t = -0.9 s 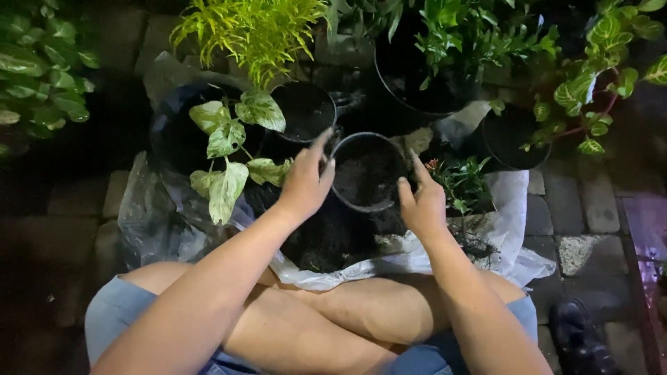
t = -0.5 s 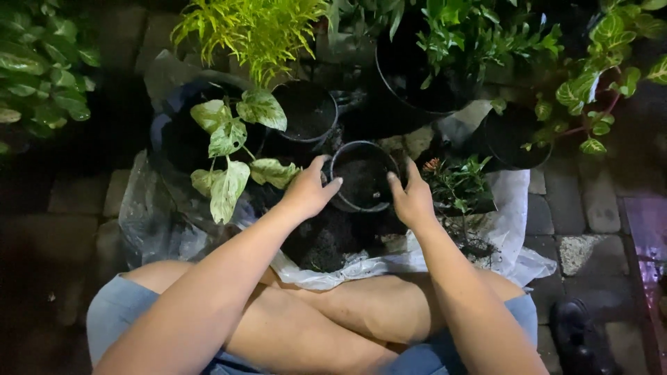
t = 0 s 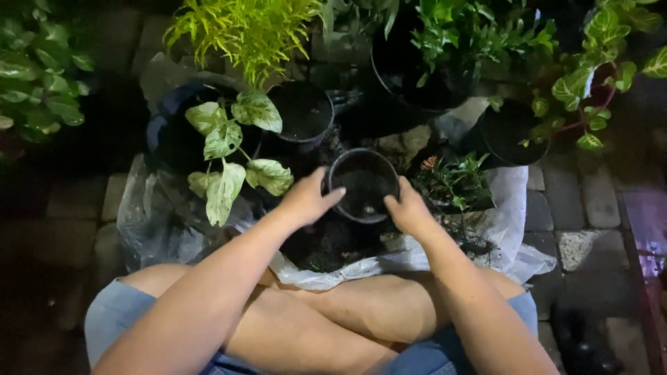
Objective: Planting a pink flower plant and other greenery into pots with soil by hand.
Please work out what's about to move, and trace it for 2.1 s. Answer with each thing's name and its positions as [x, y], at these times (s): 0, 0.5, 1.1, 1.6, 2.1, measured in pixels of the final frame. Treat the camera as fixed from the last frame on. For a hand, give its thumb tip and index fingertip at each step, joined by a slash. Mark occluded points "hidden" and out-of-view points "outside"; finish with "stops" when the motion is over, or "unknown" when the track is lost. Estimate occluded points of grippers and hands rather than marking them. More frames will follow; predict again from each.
small black plastic pot with soil: [364, 185] [364, 174] stops
left hand: [342, 188]/[329, 166] [335, 170]/[335, 149] [328, 170]/[320, 139] [345, 182]/[324, 151] [339, 171]/[327, 147]
right hand: [386, 192]/[392, 175] [393, 182]/[398, 156] [390, 175]/[397, 154] [390, 172]/[403, 162] [392, 183]/[403, 155]

